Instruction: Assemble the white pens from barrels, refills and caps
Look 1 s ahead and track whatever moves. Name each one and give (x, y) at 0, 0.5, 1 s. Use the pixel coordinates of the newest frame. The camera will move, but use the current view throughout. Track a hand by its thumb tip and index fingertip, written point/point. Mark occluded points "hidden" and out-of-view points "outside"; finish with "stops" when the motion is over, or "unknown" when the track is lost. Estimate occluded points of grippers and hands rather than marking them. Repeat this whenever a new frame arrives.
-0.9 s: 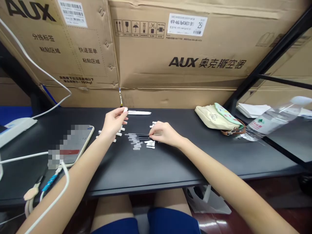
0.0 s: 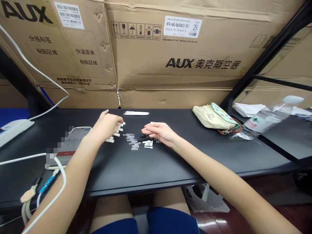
black pen refill with clear tip cover: (148, 133) (150, 130) (142, 137)
left hand: (119, 124)/(124, 126) (117, 128)/(122, 127) (138, 141)/(138, 142)
right hand: (146, 128)/(145, 128) (145, 127)/(146, 130) (146, 137)/(147, 138)

